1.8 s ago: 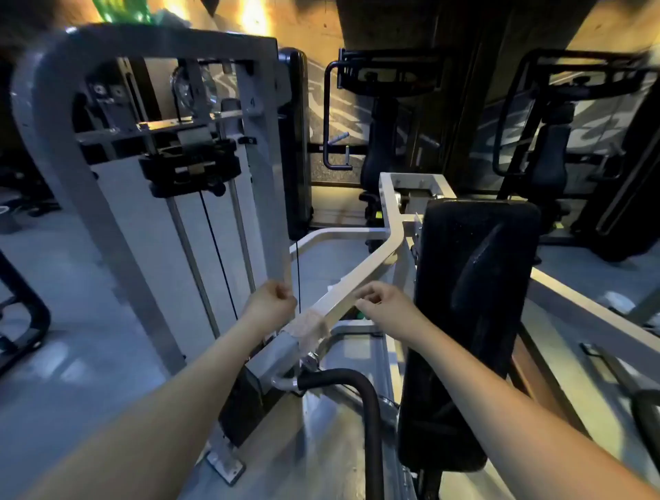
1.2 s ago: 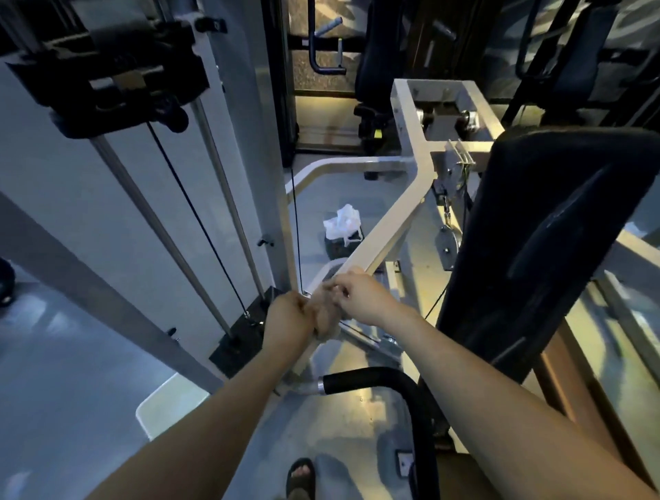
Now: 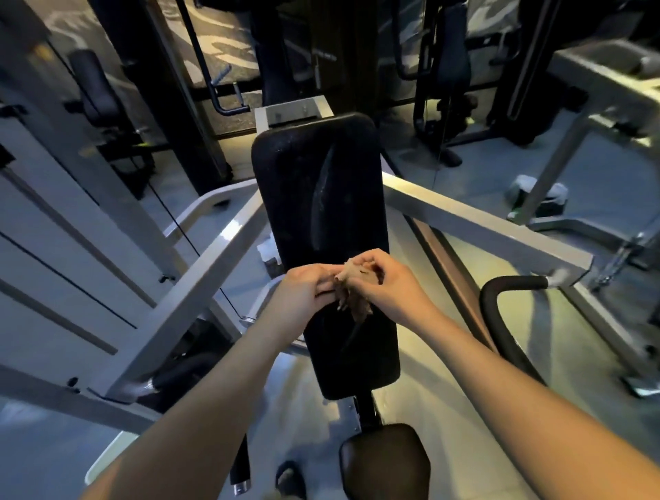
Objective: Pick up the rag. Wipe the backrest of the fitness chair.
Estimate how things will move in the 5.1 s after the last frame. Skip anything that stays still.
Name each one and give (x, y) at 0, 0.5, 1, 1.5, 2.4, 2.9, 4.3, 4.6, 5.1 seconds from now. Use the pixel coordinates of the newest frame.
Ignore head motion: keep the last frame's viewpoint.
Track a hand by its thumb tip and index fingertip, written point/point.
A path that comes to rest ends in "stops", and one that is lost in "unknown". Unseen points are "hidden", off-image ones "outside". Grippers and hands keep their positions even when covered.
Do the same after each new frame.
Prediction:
small beige rag: (355, 290) (362, 166) (341, 113) (316, 112) (297, 114) (320, 108) (381, 146) (376, 128) (373, 125)
left hand: (333, 280)/(345, 272) (269, 182)/(279, 182) (246, 119)/(257, 131) (256, 115)/(264, 132) (255, 122)/(265, 136) stops
right hand: (346, 278)/(351, 265) (369, 164)/(367, 151) (349, 115)/(345, 108) (330, 113)/(313, 108) (302, 116)/(298, 124) (324, 110)/(320, 119) (382, 137)/(367, 131) (379, 124)/(368, 124) (377, 130)/(373, 119)

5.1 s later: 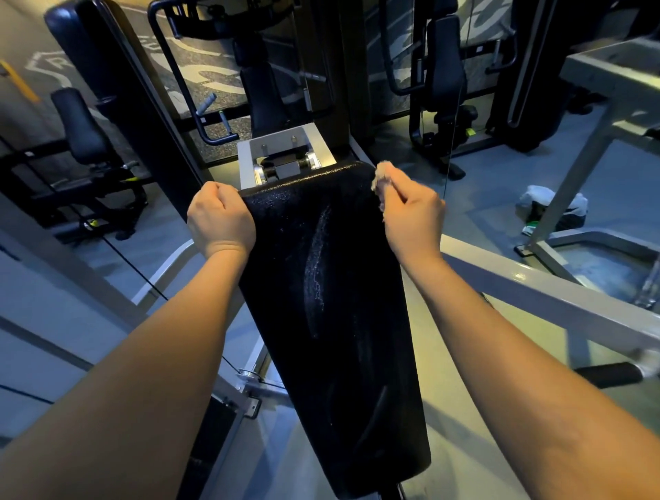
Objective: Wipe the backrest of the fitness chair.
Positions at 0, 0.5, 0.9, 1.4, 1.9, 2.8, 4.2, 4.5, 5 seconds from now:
small beige rag: (381, 179) (365, 170) (358, 218) (352, 182) (337, 174) (392, 170) (409, 283) (401, 237) (402, 252)
left hand: (217, 189)/(233, 197) (217, 188)/(234, 198) (218, 187)/(230, 200) (216, 187)/(226, 200) (216, 182)/(223, 192) (368, 203)/(323, 156) (371, 207)/(325, 165) stops
right hand: (386, 185)/(379, 168) (377, 181)/(371, 164) (370, 231)/(363, 223) (360, 189)/(355, 192) (356, 170)/(345, 176) (405, 184)/(401, 186) (415, 271)/(412, 282) (410, 237)/(403, 248) (410, 249)/(406, 264)

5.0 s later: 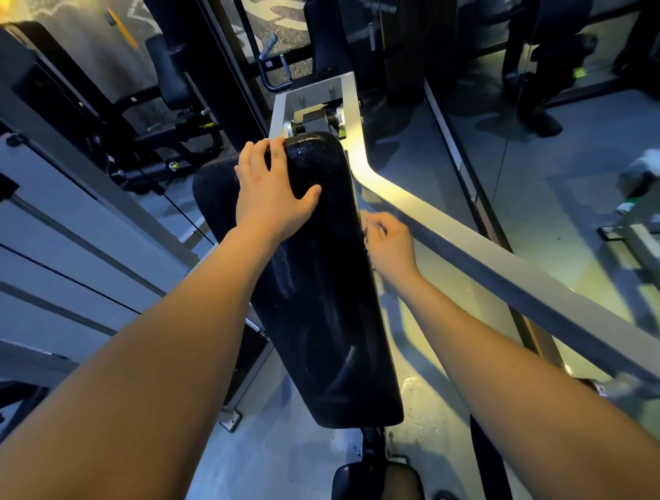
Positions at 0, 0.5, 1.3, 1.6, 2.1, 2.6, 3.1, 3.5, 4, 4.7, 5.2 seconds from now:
small beige rag: (365, 228) (367, 244) (359, 226) (370, 269) (367, 242) (336, 268) (336, 266) (333, 205) (306, 183) (283, 166) (272, 211)
left hand: (318, 184)/(276, 137) (317, 183)/(276, 138) (312, 184)/(271, 137) (314, 185)/(274, 138) (300, 190)/(265, 139) (255, 259)/(232, 217) (244, 271)/(234, 222) (255, 268)/(235, 222) (256, 265)/(234, 221) (264, 269)/(236, 221) (262, 271)/(235, 221)
right hand: (373, 225)/(368, 239) (376, 239)/(371, 249) (368, 220)/(357, 221) (379, 267)/(371, 271) (376, 237)/(368, 242) (345, 270)/(342, 270) (347, 272)/(343, 271) (343, 204)/(338, 189) (318, 184)/(314, 175) (304, 171)/(291, 159) (285, 214)/(279, 208)

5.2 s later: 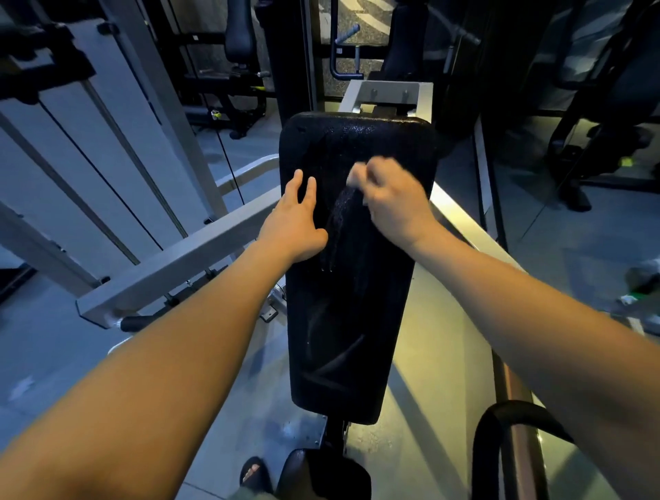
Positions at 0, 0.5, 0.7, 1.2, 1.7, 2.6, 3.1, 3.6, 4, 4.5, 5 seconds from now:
small beige rag: (356, 177) (379, 131) (346, 127) (363, 129) (322, 113) (283, 127) (284, 127) (296, 140) (311, 159) (310, 155) (298, 120)
left hand: (320, 231)/(311, 176) (317, 230)/(311, 174) (316, 230)/(311, 174) (296, 181)/(298, 165) (297, 176)/(288, 146) (279, 183)/(291, 171) (282, 179)/(288, 168) (286, 178)/(288, 162) (259, 180)/(270, 177) (298, 146)/(293, 151) (309, 141)/(303, 138)
right hand: (369, 184)/(362, 177) (391, 132)/(392, 116) (365, 129)/(357, 118) (382, 135)/(371, 116) (331, 110)/(332, 112) (303, 130)/(298, 126) (306, 131)/(296, 132) (317, 138)/(308, 139) (331, 158)/(317, 153) (340, 167)/(331, 143) (354, 127)/(365, 120)

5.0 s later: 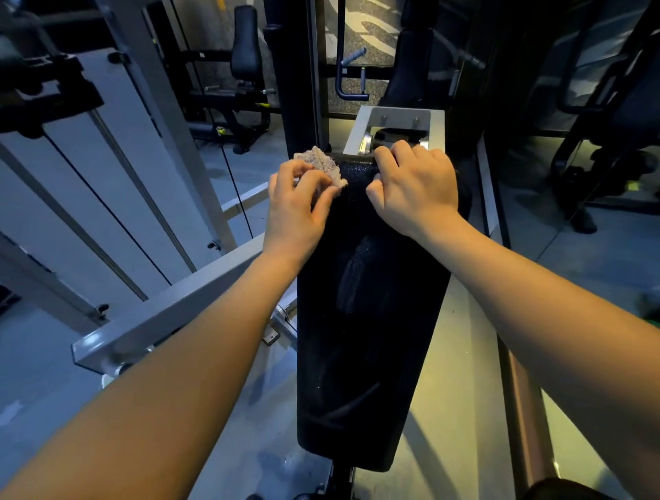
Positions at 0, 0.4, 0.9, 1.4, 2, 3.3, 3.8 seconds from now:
small beige rag: (322, 168) (321, 169) (331, 138) (362, 149) (330, 150) (327, 169) (341, 160)
left hand: (333, 190)/(327, 185) (322, 200)/(329, 174) (330, 160)/(333, 129) (346, 154)/(352, 164) (319, 152)/(335, 154) (313, 214)/(330, 176) (334, 188)/(342, 144)

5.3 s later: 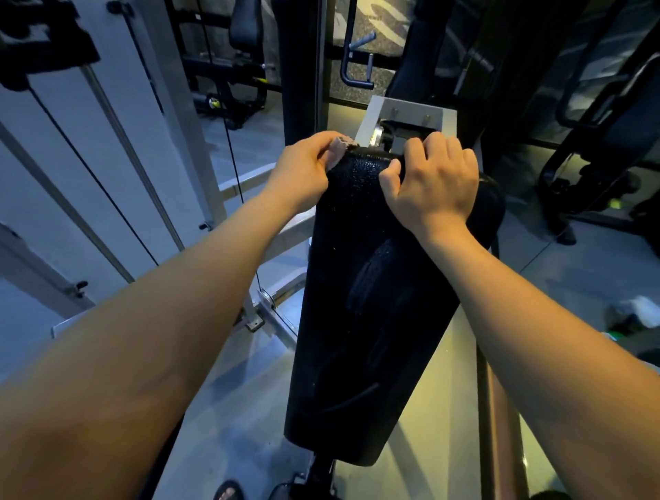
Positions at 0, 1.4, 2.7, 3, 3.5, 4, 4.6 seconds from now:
small beige rag: (339, 149) (308, 230) (339, 173) (348, 174) (344, 181) (333, 220) (333, 262)
left hand: (334, 148)/(351, 149) (309, 225)/(319, 237) (331, 195)/(331, 168) (340, 199)/(344, 180) (338, 208)/(344, 192) (322, 237)/(329, 228) (328, 276)/(334, 268)
right hand: (400, 159)/(420, 160) (399, 170)/(415, 154) (398, 176)/(415, 150) stops

